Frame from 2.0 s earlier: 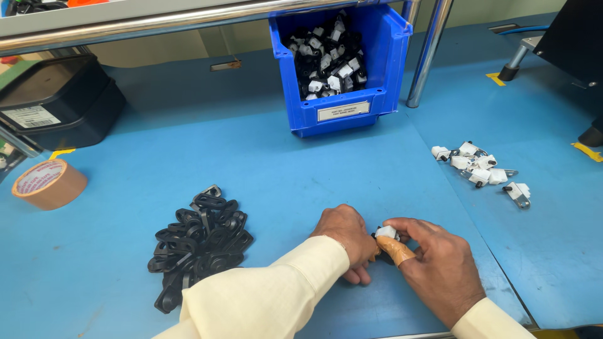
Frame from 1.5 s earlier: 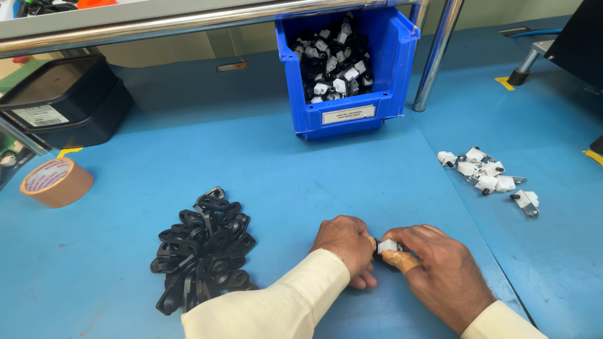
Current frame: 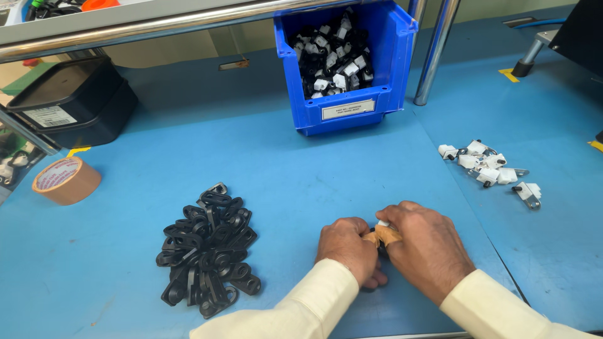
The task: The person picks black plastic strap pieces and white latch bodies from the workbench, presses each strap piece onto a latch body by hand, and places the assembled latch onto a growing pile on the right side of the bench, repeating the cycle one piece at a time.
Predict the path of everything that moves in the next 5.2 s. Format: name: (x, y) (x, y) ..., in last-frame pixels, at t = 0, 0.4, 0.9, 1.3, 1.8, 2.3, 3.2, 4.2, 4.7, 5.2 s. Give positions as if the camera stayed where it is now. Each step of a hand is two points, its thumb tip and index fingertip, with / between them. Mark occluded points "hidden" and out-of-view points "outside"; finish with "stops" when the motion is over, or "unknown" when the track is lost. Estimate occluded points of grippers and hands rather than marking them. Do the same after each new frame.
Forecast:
black plastic strap piece: (381, 247) (378, 234) (367, 234) (373, 237) (373, 238) (368, 230) (366, 215) (369, 217) (368, 219) (377, 222)
white latch body: (383, 224) (386, 223) (378, 223) (366, 227) (366, 235) (365, 230) (364, 213) (371, 218) (370, 224) (381, 223)
left hand: (367, 239)/(378, 244) (378, 249)/(378, 252) (387, 248)/(370, 220) (369, 244)/(363, 220) (371, 247)/(363, 228) (367, 244)/(365, 219) (357, 225)/(365, 219) (372, 231)/(365, 229) (376, 234)/(368, 232) (378, 239)/(371, 232)
right hand: (392, 233)/(381, 213) (392, 231)/(388, 221) (379, 228)/(377, 217) (386, 229)/(384, 236) (394, 238)/(382, 230) (390, 241)/(381, 239) (392, 196)/(386, 201) (390, 219)/(379, 221) (392, 221)/(375, 204) (388, 205)/(385, 208)

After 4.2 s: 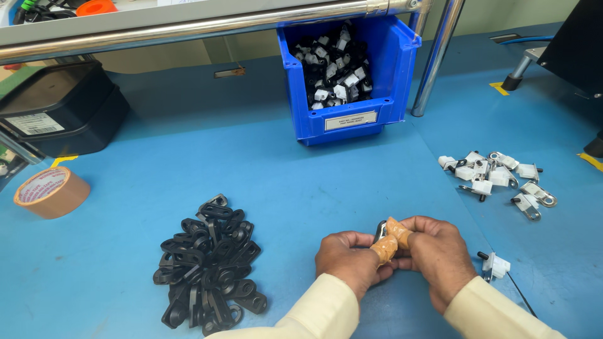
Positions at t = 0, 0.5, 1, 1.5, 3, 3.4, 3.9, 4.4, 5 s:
black plastic strap piece: hidden hidden hidden hidden hidden hidden (165, 203) (361, 226) (383, 245)
white latch body: (496, 266) (496, 266) (496, 266) (496, 266) (496, 266) (454, 265) (452, 270) (444, 233) (441, 231)
left hand: (386, 246)/(377, 243) (391, 249)/(381, 247) (393, 255)/(385, 247) (387, 247)/(380, 240) (161, 221)/(157, 209) (161, 226)/(156, 212) (151, 206)/(146, 207) (361, 234)/(349, 229) (380, 237)/(375, 231)
right hand: (402, 233)/(390, 235) (405, 235)/(387, 218) (399, 219)/(395, 221) (403, 235)/(389, 218) (489, 253)/(484, 239) (464, 278)/(447, 257) (464, 289)/(460, 260) (444, 248)/(451, 220) (441, 242)/(447, 221)

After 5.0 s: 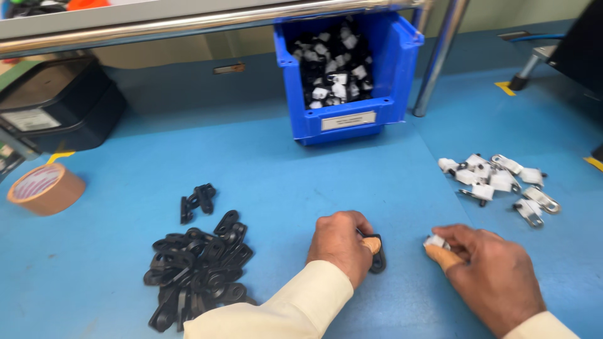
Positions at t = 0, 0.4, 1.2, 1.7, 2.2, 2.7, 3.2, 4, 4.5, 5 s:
black plastic strap piece: (376, 254) (407, 256) (395, 245) (403, 249) (398, 235) (401, 244) (390, 233) (380, 242) (379, 247) (390, 260)
white latch body: (435, 242) (413, 235) (408, 240) (404, 234) (408, 228) (408, 226) (401, 224) (383, 238) (378, 245) (389, 256)
left hand: (372, 246)/(368, 239) (395, 246)/(386, 242) (382, 242)/(387, 248) (379, 245)/(385, 244) (391, 248)/(390, 248) (388, 234)/(393, 230) (405, 241)/(392, 247) (389, 257)/(380, 229) (385, 260)/(379, 237) (392, 272)/(387, 249)
right hand: (437, 252)/(443, 230) (413, 246)/(417, 229) (416, 257)/(410, 230) (406, 242)/(404, 227) (415, 236)/(402, 222) (414, 236)/(405, 216) (406, 232)/(402, 221) (403, 237)/(402, 243) (405, 264)/(395, 247) (418, 263)/(399, 256)

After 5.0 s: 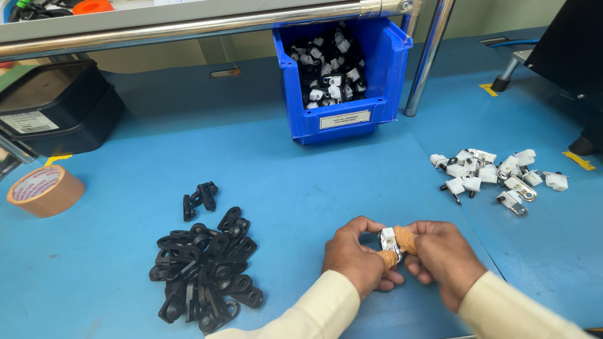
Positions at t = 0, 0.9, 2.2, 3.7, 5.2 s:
black plastic strap piece: (388, 245) (389, 244) (396, 232) (399, 240) (393, 234)
white latch body: (388, 239) (386, 239) (397, 239) (403, 239) (397, 232)
left hand: (391, 254)/(385, 234) (393, 252)/(380, 232) (381, 235)/(398, 237) (405, 246)/(395, 250) (383, 252)/(390, 234)
right hand: (414, 247)/(397, 242) (418, 247)/(403, 249) (413, 236)/(405, 240) (420, 229)/(405, 228) (418, 230)/(405, 229)

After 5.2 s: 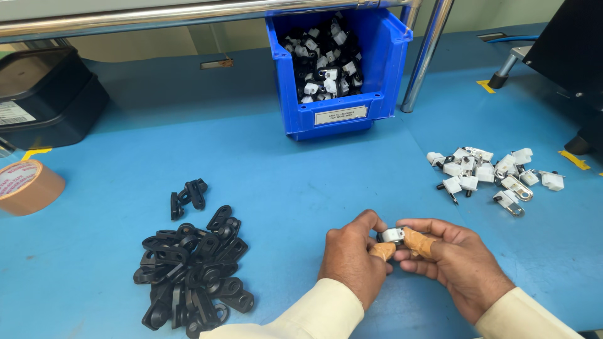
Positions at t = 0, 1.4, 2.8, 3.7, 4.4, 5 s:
black plastic strap piece: (175, 206) (182, 164) (356, 248) (369, 245) (366, 236) (379, 242)
white latch body: (451, 186) (451, 186) (398, 218) (377, 236) (375, 230) (379, 228)
left hand: (377, 257)/(385, 237) (188, 180)/(179, 158) (346, 241)/(341, 233) (354, 238)/(356, 241) (360, 258)/(360, 256) (358, 237)/(366, 241)
right hand: (414, 233)/(401, 231) (470, 194)/(466, 172) (406, 235)/(401, 203) (386, 252)/(379, 221) (395, 244)/(374, 218) (381, 228)/(371, 216)

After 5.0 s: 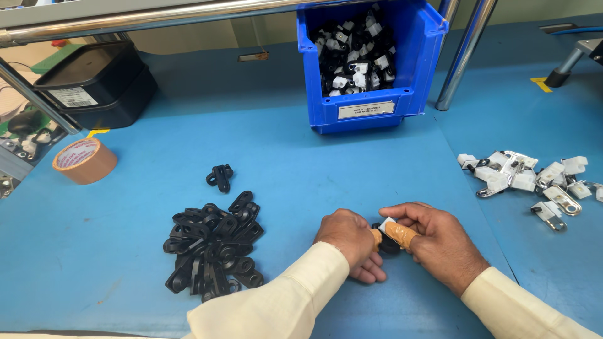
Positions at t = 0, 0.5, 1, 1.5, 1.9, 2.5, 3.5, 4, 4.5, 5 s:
black plastic strap piece: (386, 241) (386, 243) (374, 235) (380, 238) (375, 234) (370, 228) (374, 227) (371, 232) (388, 208) (382, 212)
white latch body: (387, 227) (388, 222) (372, 224) (378, 233) (375, 232) (370, 227) (369, 222) (371, 236) (388, 212) (384, 210)
left hand: (365, 233)/(373, 238) (371, 242)/(377, 246) (370, 235)/(367, 236) (384, 249)/(377, 220) (381, 245)/(376, 224) (376, 244)/(373, 216) (374, 236)/(365, 217) (369, 245)/(371, 222) (374, 229)/(384, 218) (381, 221)/(378, 220)
right hand: (391, 227)/(382, 214) (397, 226)/(387, 214) (392, 219)/(384, 217) (398, 231)/(397, 233) (403, 241)/(387, 236) (395, 243)/(385, 240) (402, 240)/(388, 224) (399, 233)/(389, 226) (407, 205)/(400, 217) (416, 215)/(399, 211)

